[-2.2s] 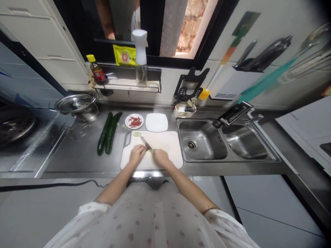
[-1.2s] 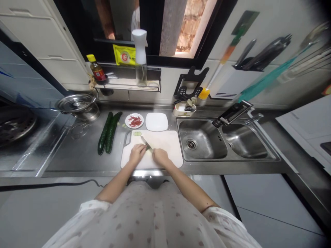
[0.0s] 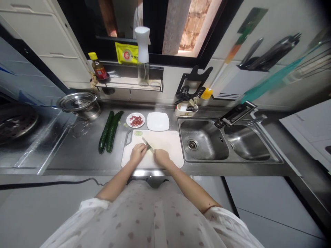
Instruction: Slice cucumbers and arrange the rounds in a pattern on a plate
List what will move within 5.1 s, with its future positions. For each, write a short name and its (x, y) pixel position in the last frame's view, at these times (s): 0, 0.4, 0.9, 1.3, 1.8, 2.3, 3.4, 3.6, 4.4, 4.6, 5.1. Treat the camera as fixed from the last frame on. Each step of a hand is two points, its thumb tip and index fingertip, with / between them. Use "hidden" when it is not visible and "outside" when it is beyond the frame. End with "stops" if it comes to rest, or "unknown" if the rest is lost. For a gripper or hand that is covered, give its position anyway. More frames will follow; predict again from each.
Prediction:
kitchen knife with black handle: (151, 149) (150, 147) (149, 146) (149, 146) (149, 146) (149, 146) (151, 150) (150, 147) (154, 153) (155, 154) (157, 156)
right hand: (156, 153)/(155, 154) (155, 152)/(154, 153) (155, 151)/(154, 153) (155, 151)/(154, 152) (154, 151)/(154, 153) (154, 151)/(153, 152) (157, 154)/(155, 155) (155, 152)/(153, 153) (159, 158)/(158, 159) (160, 160)/(159, 160) (161, 162)/(161, 162)

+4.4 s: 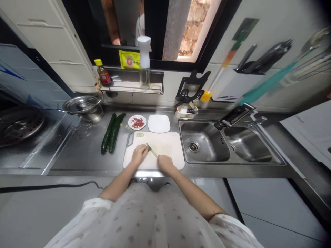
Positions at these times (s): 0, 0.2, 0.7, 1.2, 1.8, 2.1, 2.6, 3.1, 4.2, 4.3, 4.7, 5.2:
kitchen knife with black handle: (155, 154) (156, 155) (158, 157) (153, 153) (155, 154) (159, 157) (162, 151) (161, 152) (167, 154) stops
thin cucumber slice: hidden hidden hidden hidden hidden hidden (158, 148) (157, 148) (142, 135) stops
left hand: (148, 149)/(149, 149) (148, 149)/(149, 149) (148, 149)/(149, 149) (148, 149)/(149, 149) (147, 149)/(149, 148) (147, 149)/(149, 147) (140, 143)/(140, 141) (151, 144)/(151, 142) (146, 137)/(145, 138) (145, 136)/(144, 137) (142, 134)/(143, 134) (141, 134)/(142, 135)
right hand: (160, 160)/(159, 160) (161, 161)/(160, 162) (162, 163)/(162, 164) (159, 158)/(157, 158) (159, 159)/(159, 160) (163, 162)/(163, 163) (169, 156)/(166, 152) (167, 155)/(165, 149) (175, 159)/(172, 152) stops

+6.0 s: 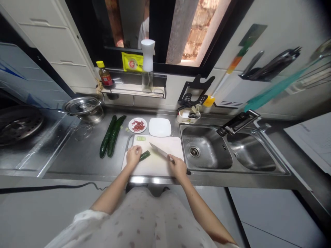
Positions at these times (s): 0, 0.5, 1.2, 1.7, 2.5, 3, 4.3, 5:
kitchen knife with black handle: (165, 155) (157, 152) (153, 154) (153, 154) (149, 150) (154, 157) stops
left hand: (140, 149)/(141, 148) (145, 154)/(147, 153) stops
right hand: (170, 160)/(168, 155) (160, 156)/(161, 159) (156, 158)/(157, 160) (156, 158)/(156, 160) (153, 154)/(152, 155) (159, 163)/(158, 163) stops

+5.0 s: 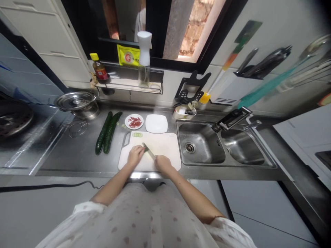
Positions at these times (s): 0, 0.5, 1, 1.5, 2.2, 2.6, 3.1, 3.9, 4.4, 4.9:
right hand: (157, 160)/(155, 160) (153, 155)/(151, 155) (156, 159)/(155, 159) (153, 154)/(151, 154) (156, 158)/(154, 159) (153, 155)/(151, 155) (153, 156)/(152, 156) (153, 154)/(151, 155) (154, 155)/(152, 156) (159, 163)/(157, 163)

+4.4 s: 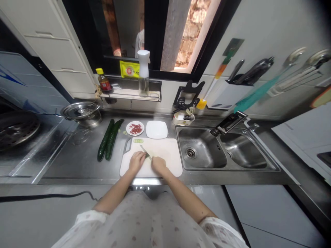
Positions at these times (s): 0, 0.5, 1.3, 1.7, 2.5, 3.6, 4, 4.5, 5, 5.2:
kitchen knife with black handle: (149, 156) (154, 162) (160, 164) (162, 158) (162, 161) (166, 161) (166, 160) (165, 160) (164, 160) (162, 160)
thin cucumber slice: hidden hidden hidden (159, 154) (158, 156) (143, 140) stops
left hand: (145, 155)/(147, 154) (144, 155)/(146, 154) (144, 155)/(146, 154) (141, 152)/(142, 151) (158, 156)/(158, 155) (141, 140)/(142, 140) (141, 140)/(142, 139) (140, 140)/(141, 139) (136, 147)/(137, 146) (138, 151)/(138, 150)
right hand: (154, 161)/(153, 161) (160, 168)/(158, 168) (166, 170)/(165, 171) (170, 163)/(168, 159) (168, 166)/(168, 158) (172, 167)/(171, 160) (173, 167)/(171, 159) (172, 166)/(170, 159) (170, 166)/(168, 159) (168, 166)/(166, 159)

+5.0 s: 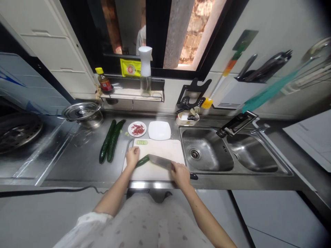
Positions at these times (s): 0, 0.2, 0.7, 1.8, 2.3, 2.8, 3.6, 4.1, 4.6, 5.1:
kitchen knife with black handle: (167, 163) (165, 164) (160, 157) (154, 158) stops
left hand: (138, 149)/(139, 148) (139, 153)/(140, 152) (145, 157)/(146, 156) stops
right hand: (174, 170)/(171, 162) (171, 169)/(169, 162) (162, 161)/(163, 164) (157, 162)/(157, 163) (156, 162)/(156, 163) (154, 160)/(154, 161) (155, 162)/(154, 163) stops

